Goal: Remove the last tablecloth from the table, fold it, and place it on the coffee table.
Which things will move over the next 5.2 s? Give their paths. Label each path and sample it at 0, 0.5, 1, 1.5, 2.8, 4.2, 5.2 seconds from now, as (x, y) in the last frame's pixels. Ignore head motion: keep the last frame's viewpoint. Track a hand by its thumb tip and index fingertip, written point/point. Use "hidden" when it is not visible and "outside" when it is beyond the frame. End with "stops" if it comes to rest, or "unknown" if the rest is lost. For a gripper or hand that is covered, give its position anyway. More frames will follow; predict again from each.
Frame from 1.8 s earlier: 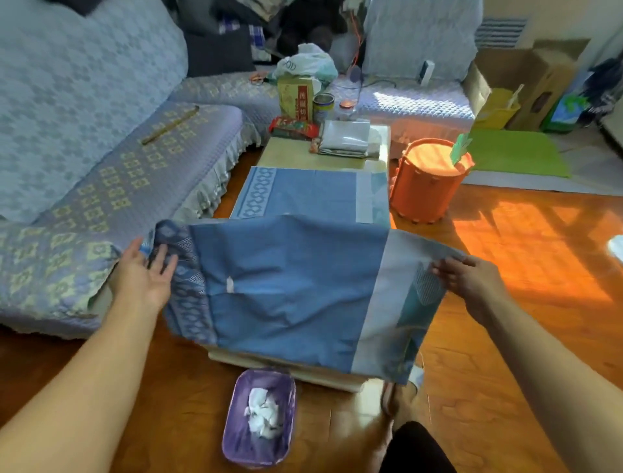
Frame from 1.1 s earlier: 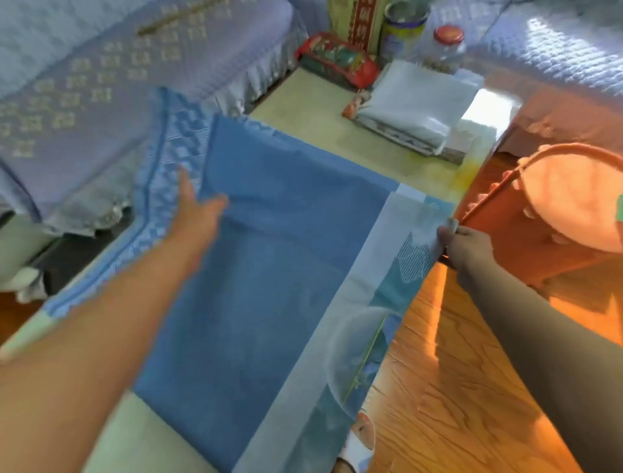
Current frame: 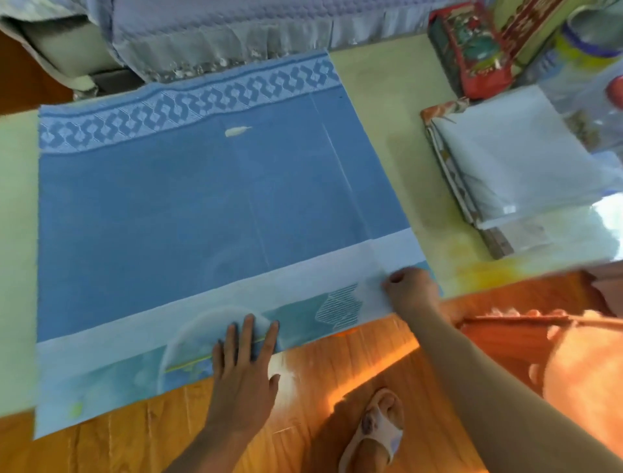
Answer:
blue patterned tablecloth: (214, 224) (238, 213) (235, 216) (238, 209) (204, 201) (205, 206) (225, 188)
left hand: (274, 392)/(271, 332) (303, 377)/(317, 312) (309, 363)/(319, 303) (222, 415)/(191, 400) (72, 362)/(77, 361) (159, 423)/(174, 368) (254, 367)/(247, 312)
right hand: (389, 281)/(387, 283) (431, 273)/(430, 267) (432, 271)/(432, 268) (423, 296)/(440, 296) (306, 281)/(318, 282) (271, 359)/(272, 319) (420, 260)/(425, 265)

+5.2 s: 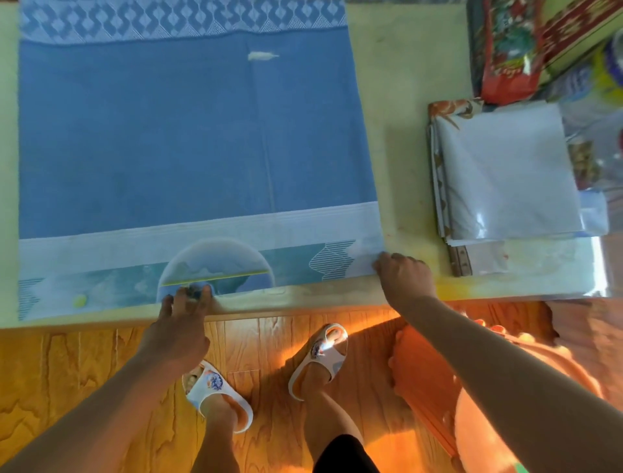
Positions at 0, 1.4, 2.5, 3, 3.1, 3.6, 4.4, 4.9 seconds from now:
blue patterned tablecloth: (200, 151) (101, 131) (152, 131) (157, 136) (175, 147) (211, 168) (216, 161) (217, 151)
left hand: (203, 332)/(205, 280) (28, 303)/(23, 289) (34, 163)/(41, 142) (36, 165)/(42, 143) (35, 161)/(41, 144) (138, 97)/(133, 75) stops
right hand: (380, 265)/(385, 270) outside outside (30, 38)/(41, 23) (96, 53)/(110, 32) (199, 3)/outside outside outside

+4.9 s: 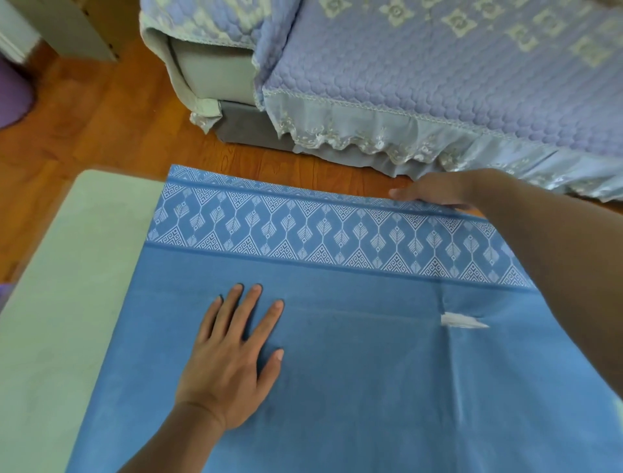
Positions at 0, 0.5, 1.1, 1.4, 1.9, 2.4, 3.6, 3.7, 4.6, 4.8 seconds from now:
blue patterned tablecloth: (341, 390) (336, 434) outside outside outside outside outside outside outside outside
left hand: (274, 348)/(272, 303) (273, 347)/(267, 306) outside (121, 431)/(134, 443) outside outside outside outside outside outside
right hand: (383, 194)/(401, 193) (490, 287)/(490, 289) outside outside outside outside outside outside outside/(58, 410) (45, 429)/(65, 369)

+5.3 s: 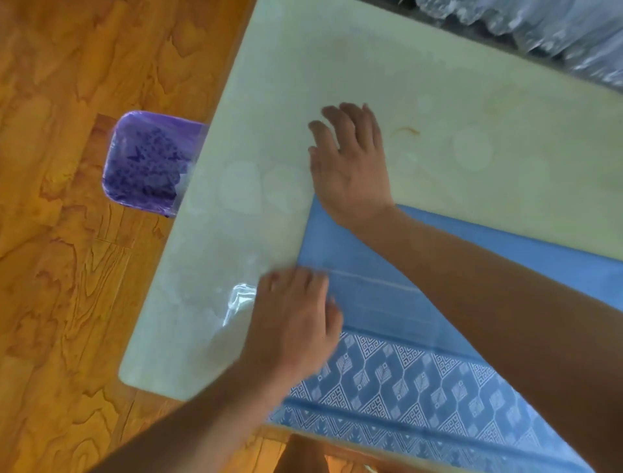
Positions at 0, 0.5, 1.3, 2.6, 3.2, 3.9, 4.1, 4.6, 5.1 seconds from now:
blue patterned tablecloth: (458, 356) (495, 347) (553, 351) (499, 350) (515, 356) (463, 371) (413, 351) (415, 335) (402, 329)
left hand: (327, 301)/(320, 288) (355, 232)/(338, 185) (545, 286)/(529, 239) outside/(495, 453) outside/(529, 443) (291, 393)/(317, 388) (288, 366)/(312, 389) (298, 366)/(301, 364) (278, 355)/(273, 353)
right hand: (324, 145)/(327, 126) (446, 177)/(459, 152) outside outside outside (405, 454)/(399, 420) (321, 423)/(320, 411) (468, 410)/(482, 376) (463, 411)/(481, 369)

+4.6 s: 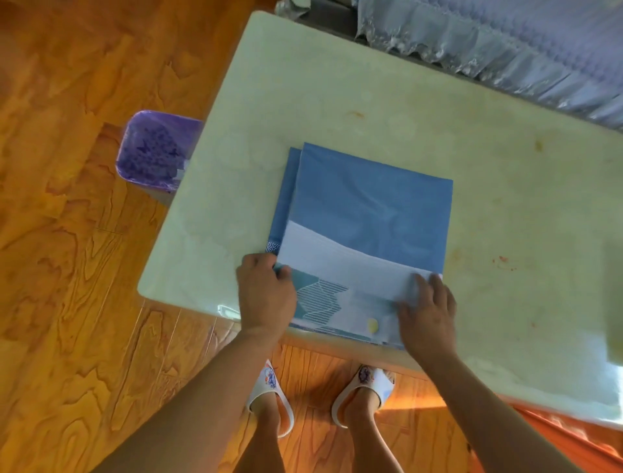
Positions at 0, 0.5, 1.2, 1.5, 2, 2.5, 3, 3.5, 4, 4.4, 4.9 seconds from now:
blue patterned tablecloth: (362, 244) (356, 248) (354, 241) (352, 241) (348, 243) (351, 241) (350, 245) (349, 244) (346, 244) (350, 240) (354, 240)
left hand: (278, 265)/(280, 266) (263, 265)/(259, 270) (314, 293)/(313, 261) (314, 293)/(312, 261) (390, 302)/(390, 280) (396, 321)/(399, 283) (396, 322)/(399, 285) (398, 322)/(400, 283) (398, 322)/(400, 282) (411, 239)/(413, 213) (315, 176)/(303, 140)
right hand: (405, 301)/(416, 280) (405, 310)/(417, 279) (334, 283)/(340, 258) (380, 298)/(393, 271) (412, 295)/(424, 273) (434, 157)/(444, 138) (438, 181)/(438, 180) (426, 176)/(439, 182) (411, 157)/(430, 142) (421, 152)/(434, 143) (425, 151)/(437, 144)

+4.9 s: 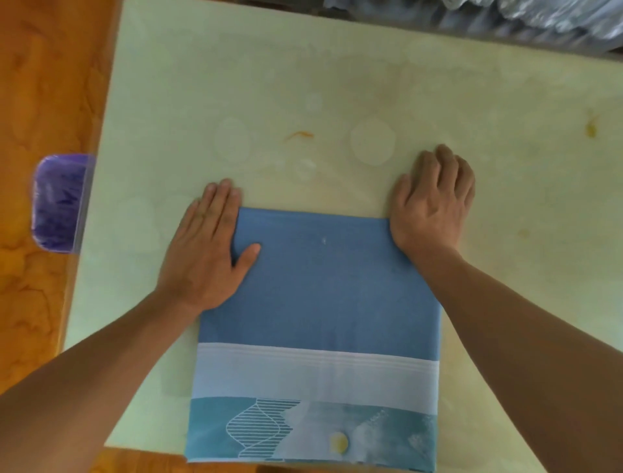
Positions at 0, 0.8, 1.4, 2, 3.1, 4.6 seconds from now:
blue patterned tablecloth: (316, 332) (318, 331) (319, 336) (319, 342) (348, 366) (353, 309)
left hand: (253, 242)/(229, 192) (250, 242)/(230, 193) (210, 388)/(221, 350) outside (236, 384)/(230, 362) (234, 309)/(236, 323)
right hand: (410, 177)/(430, 159) (400, 269)/(428, 231) (429, 385)/(428, 346) (426, 359)/(429, 354) (459, 367)/(466, 359) (481, 335)/(475, 360)

